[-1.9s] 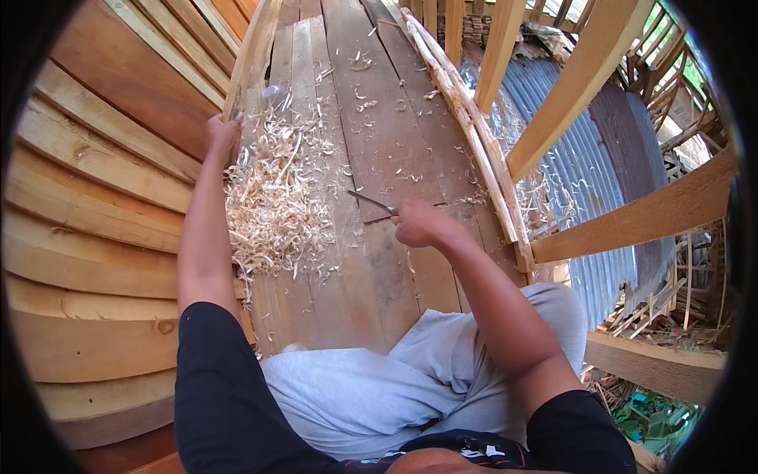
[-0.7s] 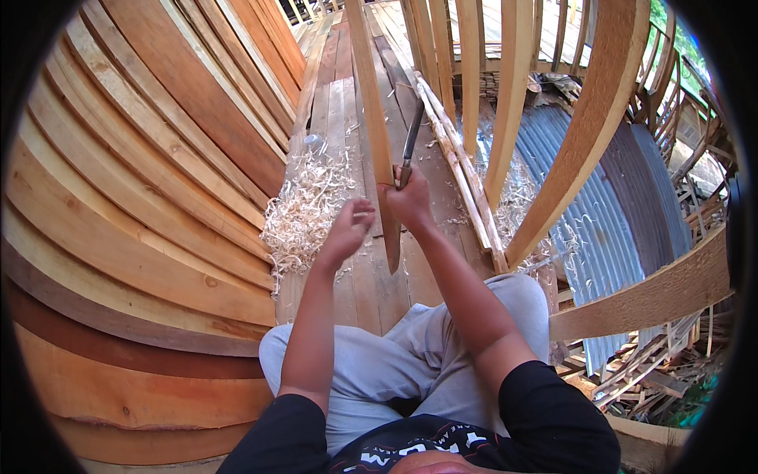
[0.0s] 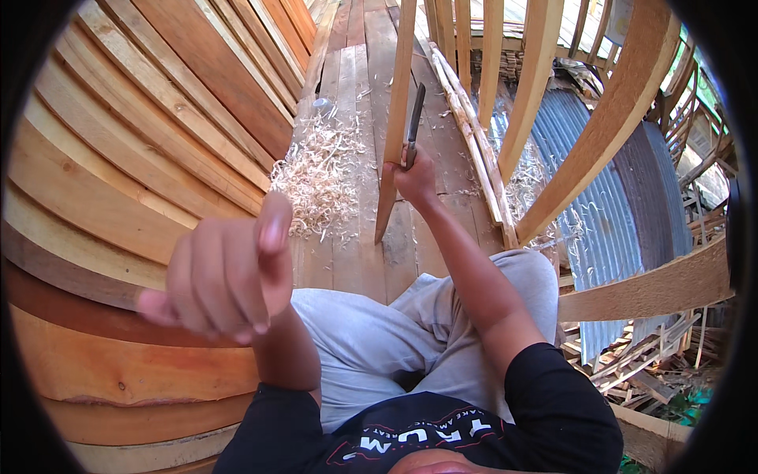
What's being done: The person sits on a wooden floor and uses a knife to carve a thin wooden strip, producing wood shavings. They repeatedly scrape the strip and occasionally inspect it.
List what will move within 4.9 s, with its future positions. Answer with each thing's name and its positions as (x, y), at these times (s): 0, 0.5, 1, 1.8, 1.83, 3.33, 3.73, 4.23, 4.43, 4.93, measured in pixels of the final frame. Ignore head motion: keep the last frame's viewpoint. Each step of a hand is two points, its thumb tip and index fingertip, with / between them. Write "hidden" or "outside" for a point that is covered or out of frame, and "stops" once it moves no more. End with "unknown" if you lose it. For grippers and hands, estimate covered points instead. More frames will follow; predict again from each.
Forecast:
knife with dark handle: (415, 126) (407, 127) (396, 129) (340, 164) (338, 164) (400, 129) (399, 130) (404, 108) (401, 160) (386, 177)
long thin wooden strip: (399, 101) (392, 107) (380, 114) (265, 133) (259, 141) (335, 202) (348, 215) (356, 183) (370, 187) (363, 203)
left hand: (158, 294)/(212, 332) outside (164, 169)/(182, 147) (119, 14)/outside (116, 16)/outside (269, 274)/(262, 225) (306, 260)/(349, 250) (340, 193)/(367, 194) (345, 206)/(371, 210) (340, 233)/(368, 239)
right hand: (387, 165)/(398, 156) (382, 166)/(394, 155) (375, 172)/(383, 158) (363, 204)/(366, 189) (365, 203)/(367, 188) (358, 159)/(366, 159) (371, 164)/(382, 168) (413, 144)/(421, 151) (415, 171)/(420, 174) (406, 192)/(408, 187)

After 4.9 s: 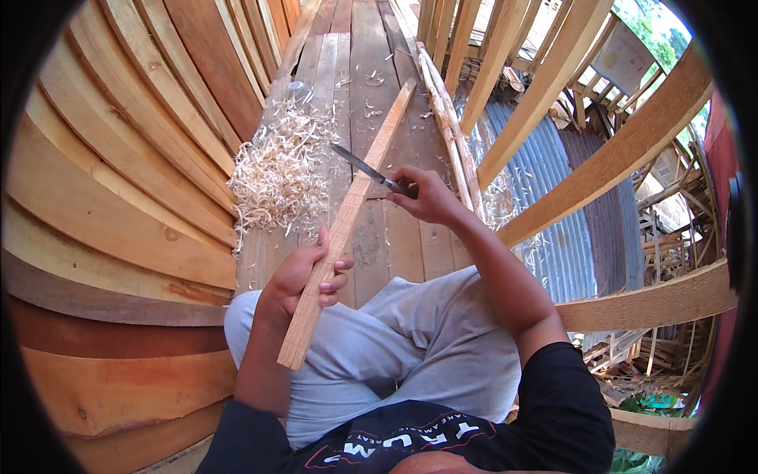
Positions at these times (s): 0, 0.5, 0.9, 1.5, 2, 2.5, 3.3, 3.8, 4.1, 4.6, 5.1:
knife with dark handle: (373, 173) (373, 177) (350, 224) (349, 215) (333, 224) (352, 195) (360, 188) (376, 171) (355, 197) (341, 207) (396, 156)
long thin wooden strip: (353, 199) (358, 198) (356, 199) (358, 203) (351, 195) (346, 201) (347, 199) (353, 198) (351, 199) (339, 189) (354, 201)
left hand: (325, 231)/(354, 240) (331, 227)/(355, 237) (335, 235)/(353, 254) (360, 262)/(354, 263) (354, 253)/(349, 254) (352, 256)/(347, 257) (353, 264)/(350, 257) (355, 265)/(352, 260) (354, 268)/(351, 260) (340, 255)/(339, 246) (356, 268)/(354, 258)
right hand: (393, 192)/(395, 186) (385, 189)/(391, 197) (374, 204)/(389, 221) (376, 195)/(393, 212) (373, 196)/(389, 214) (379, 187)/(394, 204) (385, 180)/(397, 197) (390, 171)/(397, 190) (384, 179)/(393, 198) (368, 194)/(382, 213) (406, 162)/(411, 180)

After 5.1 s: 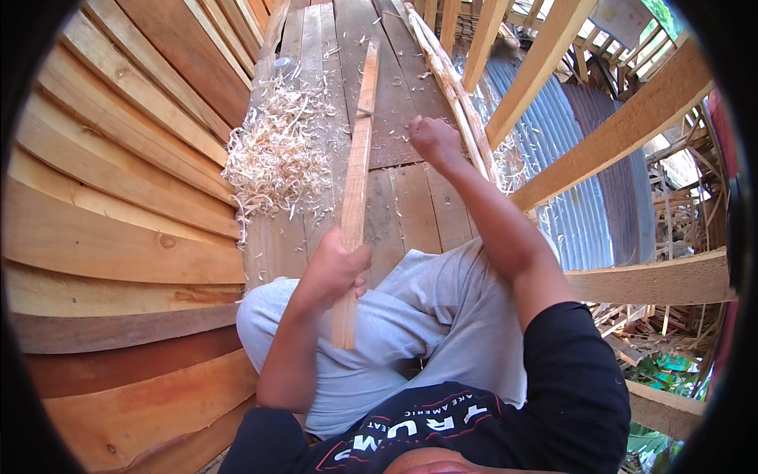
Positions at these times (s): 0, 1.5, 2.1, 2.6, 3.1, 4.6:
knife with dark handle: (397, 123) (349, 171) (384, 140) (385, 104) (381, 139) (378, 148)
long thin wooden strip: (356, 178) (348, 181) (346, 183) (357, 186) (366, 177) (371, 139)
left hand: (367, 250)/(364, 239) (364, 257)/(360, 249) (355, 256)/(353, 246) (350, 272)/(344, 268) (345, 202)/(367, 218) (343, 195)/(357, 218)
right hand: (408, 128)/(415, 147) (386, 144)/(397, 161) (388, 128)/(401, 157) (379, 130)/(384, 151) (381, 137)/(389, 160) (393, 149)/(404, 169)

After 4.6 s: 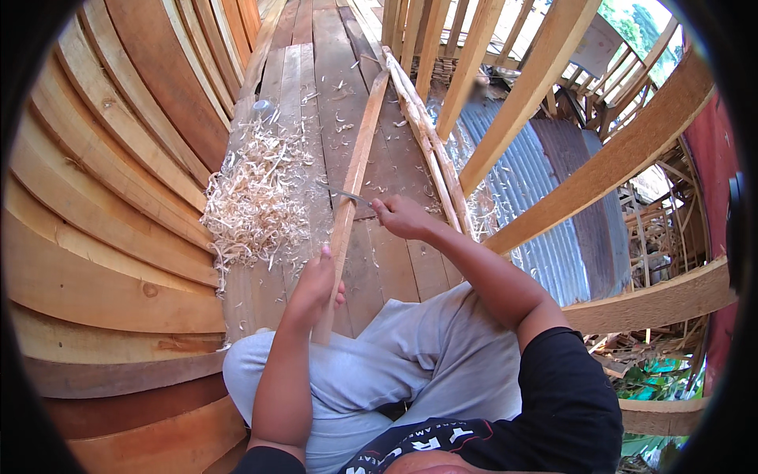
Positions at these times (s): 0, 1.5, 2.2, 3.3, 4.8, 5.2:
knife with dark handle: (356, 199) (352, 206) (373, 181) (361, 188) (347, 201) (329, 227)
long thin wooden strip: (351, 192) (350, 209) (355, 216) (352, 214) (343, 208) (340, 217)
left hand: (323, 247)/(337, 270) (346, 289)/(342, 280) (352, 300)/(346, 293) (337, 306)/(333, 295) (335, 299)/(330, 292) (339, 307)/(334, 303)
right hand: (372, 201)/(382, 219) (374, 201)/(385, 217) (384, 187)/(394, 205) (378, 184)/(389, 201) (363, 198)/(375, 215) (363, 198)/(371, 213)

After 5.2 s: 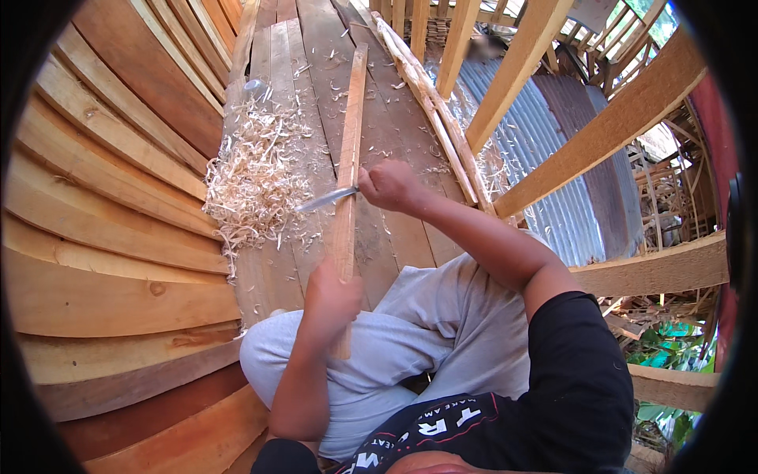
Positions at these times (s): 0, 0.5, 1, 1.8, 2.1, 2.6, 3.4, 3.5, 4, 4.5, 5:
knife with dark handle: (338, 196) (346, 168) (347, 168) (359, 136) (344, 162) (345, 163) (348, 156) (355, 147) (358, 118) (344, 131) (352, 154)
long thin wooden strip: (347, 184) (348, 187) (348, 174) (354, 172) (353, 173) (347, 175) (345, 179) (353, 173) (358, 149) (325, 102) (244, 92)
left hand: (354, 279)/(349, 275) (349, 274)/(345, 266) (332, 245)/(346, 256) (340, 239)/(354, 261) (342, 244)/(356, 268) (337, 246)/(353, 266) (336, 247)/(354, 269) (339, 243)/(355, 264) (353, 236)/(364, 257) (283, 189)/(297, 173) (247, 68)/(227, 55)
right hand: (371, 162)/(380, 177) (369, 166)/(383, 183) (366, 165)/(380, 182) (371, 149)/(391, 172) (366, 157)/(388, 176) (379, 149)/(387, 164) (371, 150)/(387, 174) (369, 144)/(387, 176) (352, 152)/(371, 161) (354, 156)/(365, 146) (373, 169)/(377, 151)

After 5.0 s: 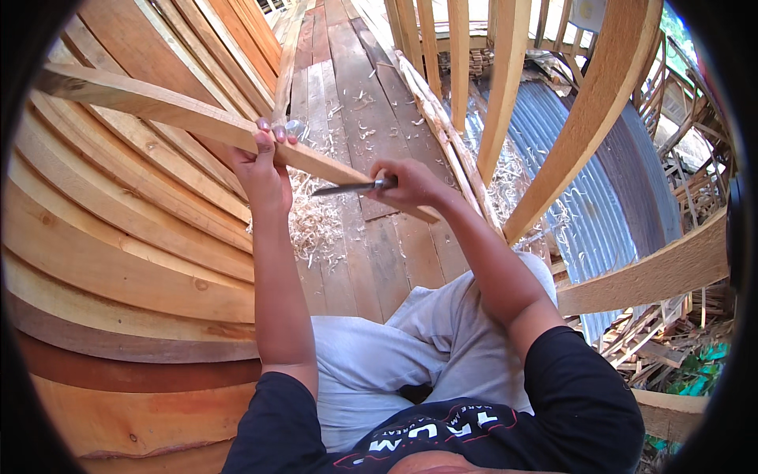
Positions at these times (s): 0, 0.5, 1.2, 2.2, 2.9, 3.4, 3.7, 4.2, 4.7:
knife with dark handle: (359, 187) (376, 161) (337, 196) (330, 230) (349, 226) (330, 226) (332, 222) (331, 229) (334, 232)
long thin wooden strip: (267, 142) (223, 190) (211, 218) (213, 210) (213, 212) (215, 216) (218, 217) (212, 222) (216, 224)
left hand: (262, 128)/(249, 118) (215, 168)/(188, 160) (219, 193)/(208, 195) (218, 185)/(233, 206) (222, 184)/(236, 209) (221, 187)/(233, 210) (225, 190)/(237, 216) stops
right hand: (376, 199)/(380, 184) (393, 183)/(396, 181) (351, 216)/(359, 216) (346, 222)/(351, 242) (367, 226)/(373, 238) (342, 217)/(351, 235) (344, 217)/(352, 236) (342, 220)/(349, 237) (357, 230)/(360, 241)

